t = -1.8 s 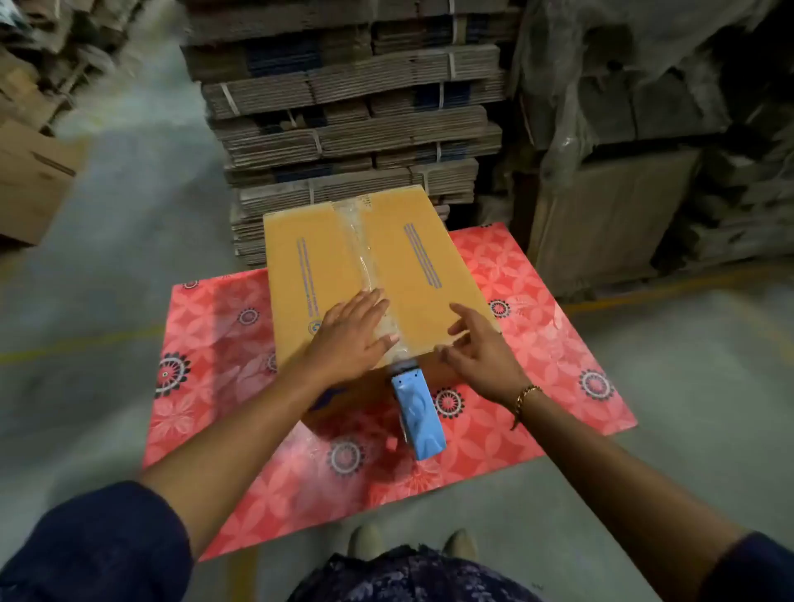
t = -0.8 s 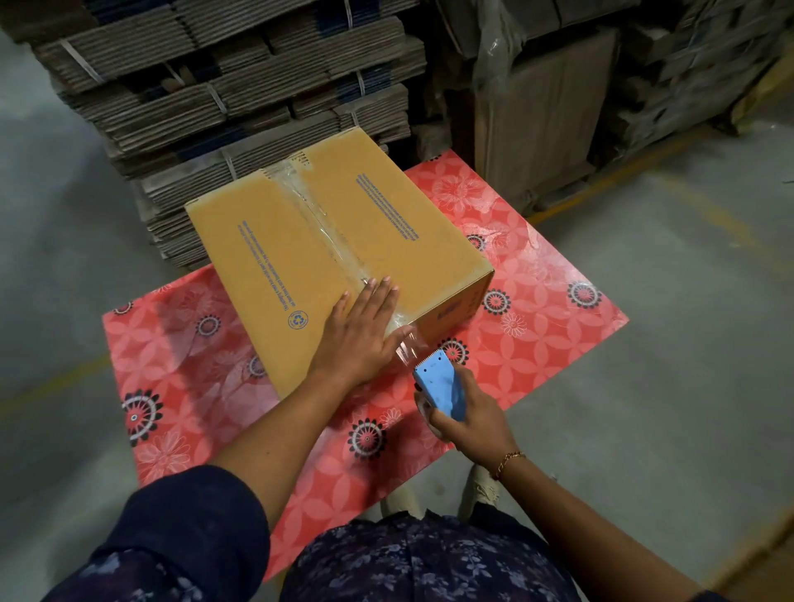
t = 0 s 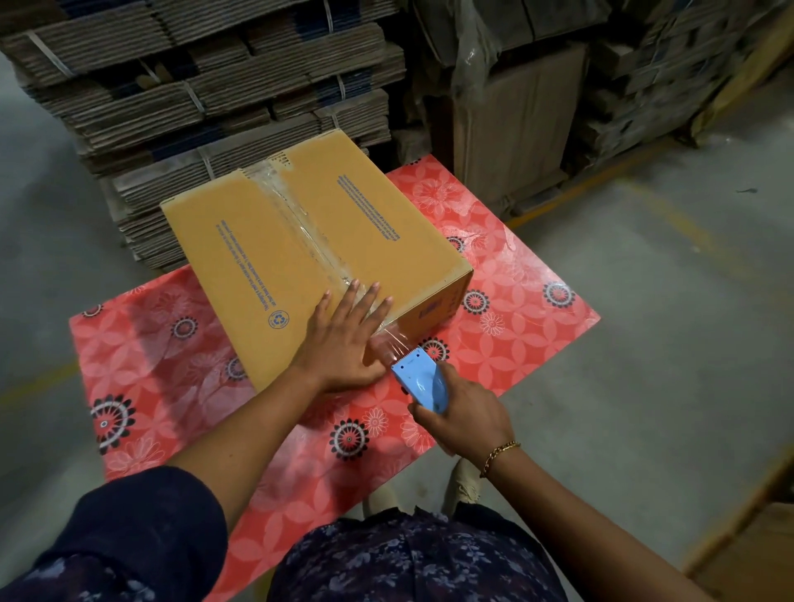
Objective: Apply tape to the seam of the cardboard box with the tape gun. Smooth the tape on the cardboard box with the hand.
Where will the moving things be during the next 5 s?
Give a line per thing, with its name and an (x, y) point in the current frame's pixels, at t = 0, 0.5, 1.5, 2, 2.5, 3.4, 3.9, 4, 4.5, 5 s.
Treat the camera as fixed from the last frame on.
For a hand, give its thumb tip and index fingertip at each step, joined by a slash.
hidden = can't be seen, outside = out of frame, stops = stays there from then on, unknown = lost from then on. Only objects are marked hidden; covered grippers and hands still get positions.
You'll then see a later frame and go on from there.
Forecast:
blue tape gun with tape roll: (423, 382) (424, 376) (446, 377) (421, 387) (419, 400) stops
left hand: (382, 358)/(385, 294) (387, 336)/(383, 296) (382, 337)/(384, 298) (380, 341)/(384, 296) (378, 340)/(384, 295) (374, 345)/(389, 333) (374, 348)/(388, 333) (370, 349)/(383, 338) (371, 354)/(372, 344) (389, 342)/(364, 331)
right hand: (415, 400)/(437, 360) (396, 369)/(416, 358) (445, 394)/(456, 363) (433, 406)/(409, 376) (417, 333)/(415, 343) (404, 342)/(404, 349) (393, 337)/(397, 342) (393, 337)/(395, 342) (392, 335)/(394, 341) (421, 337)/(430, 318)

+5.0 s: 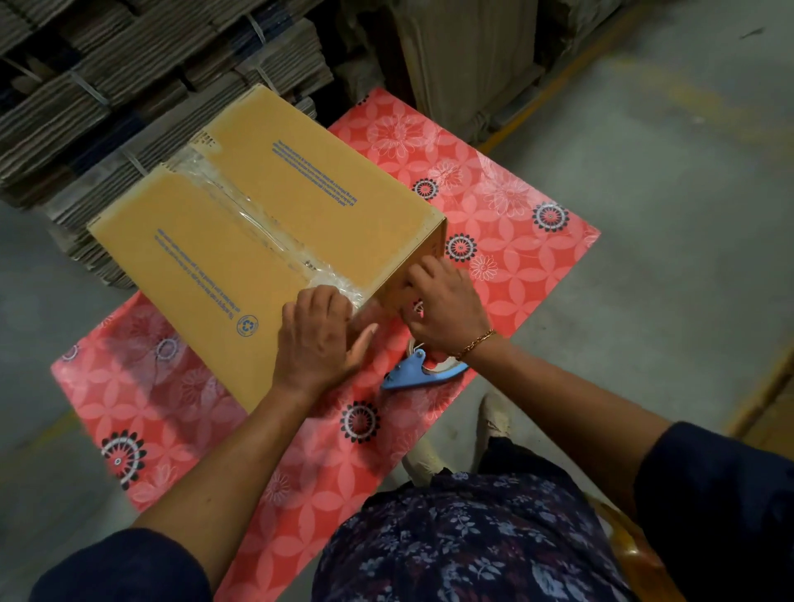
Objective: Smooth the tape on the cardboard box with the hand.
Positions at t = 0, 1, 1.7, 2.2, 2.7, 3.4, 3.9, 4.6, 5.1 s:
brown cardboard box: (267, 236) (267, 236) (267, 236) (267, 236) (267, 236) (267, 236) (267, 236) (275, 239) (219, 282)
left hand: (371, 323)/(340, 317) (359, 331)/(328, 278) (368, 307)/(323, 272) (357, 341)/(324, 274) (362, 302)/(324, 276) (369, 309)/(324, 274) (353, 342)/(323, 277) (259, 343)/(196, 372) (194, 406)/(185, 410)
right hand: (404, 309)/(410, 285) (380, 300)/(344, 258) (371, 312)/(344, 263) (378, 309)/(342, 262) (373, 307)/(342, 264) (372, 314)/(345, 266) (385, 297)/(344, 266) (389, 216)/(406, 183) (338, 257)/(352, 238)

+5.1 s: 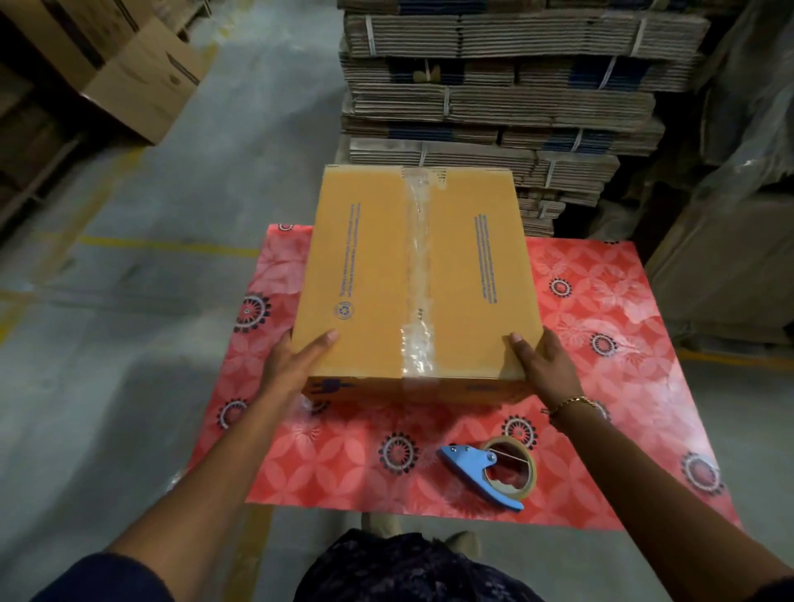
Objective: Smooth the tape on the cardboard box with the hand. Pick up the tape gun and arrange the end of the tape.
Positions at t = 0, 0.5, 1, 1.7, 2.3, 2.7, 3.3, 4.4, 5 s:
brown cardboard box: (418, 276) (365, 281) (355, 282) stops
blue tape gun with tape roll: (493, 472) (493, 472) (493, 472) (536, 399) (548, 276) (584, 268) (539, 279) (456, 321) (457, 327)
left hand: (338, 334)/(324, 328) (277, 332)/(265, 332) (412, 373)/(407, 351) (460, 377)/(467, 395) (531, 288)/(588, 286) (585, 276)/(607, 282) (525, 275)/(575, 296) (441, 322)/(434, 312) (439, 391)/(442, 363)
right hand: (511, 336)/(528, 331) (451, 337)/(476, 324) (532, 427)/(548, 441) (577, 391)/(577, 376) (668, 343)/(643, 343) (613, 374)/(578, 390) (572, 393)/(564, 406) (470, 389)/(477, 407) (466, 390)/(473, 407)

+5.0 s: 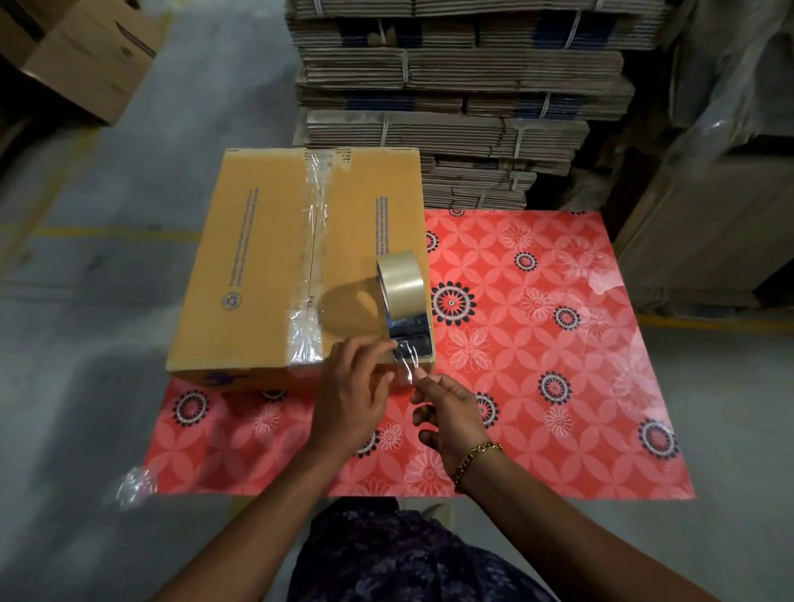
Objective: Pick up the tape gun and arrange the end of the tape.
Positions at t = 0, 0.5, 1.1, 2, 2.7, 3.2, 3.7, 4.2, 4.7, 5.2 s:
left hand: (388, 375)/(389, 346) (410, 370)/(412, 369) (418, 381)/(417, 380) (415, 370)/(412, 375) (417, 359)/(413, 372) (421, 361)/(395, 373) (432, 354)/(405, 361) (426, 363)/(430, 372) (434, 363)/(427, 395) (420, 378)/(402, 398)
right hand: (412, 372)/(417, 390) (463, 357)/(421, 386) (443, 372)/(444, 368) (442, 367)/(443, 368) (445, 364)/(443, 370) (449, 362)/(449, 367) (436, 357)/(442, 375) (436, 354)/(437, 368) (445, 355)/(451, 372) (421, 339)/(443, 301)

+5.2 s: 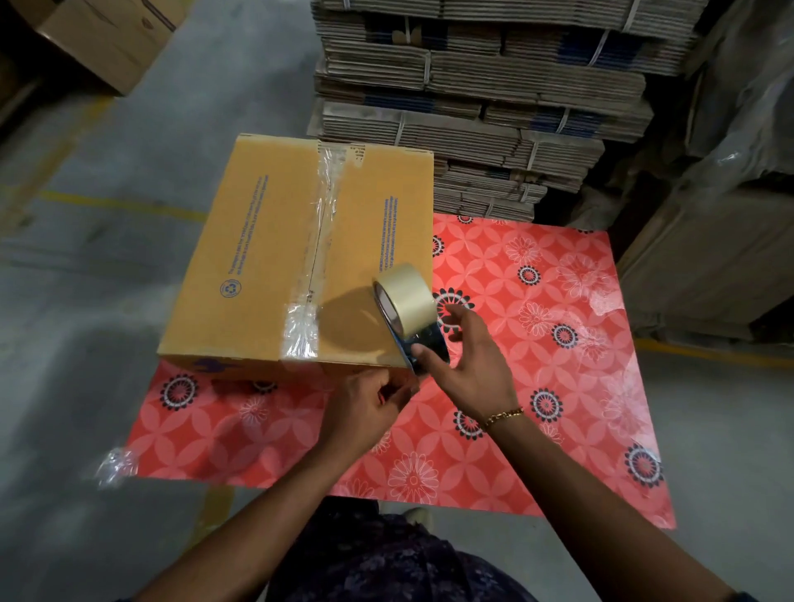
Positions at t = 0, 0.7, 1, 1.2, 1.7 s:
blue tape gun with tape roll: (409, 314) (507, 313) (541, 322) (536, 316) (535, 301)
left hand: (414, 385)/(394, 405) (462, 315)/(455, 299) (485, 320)/(463, 312) (480, 315)/(459, 313) (475, 315)/(454, 317)
right hand: (419, 347)/(444, 309) (501, 329)/(519, 330) (537, 327)/(533, 334) (538, 321)/(535, 327) (532, 303)/(530, 319)

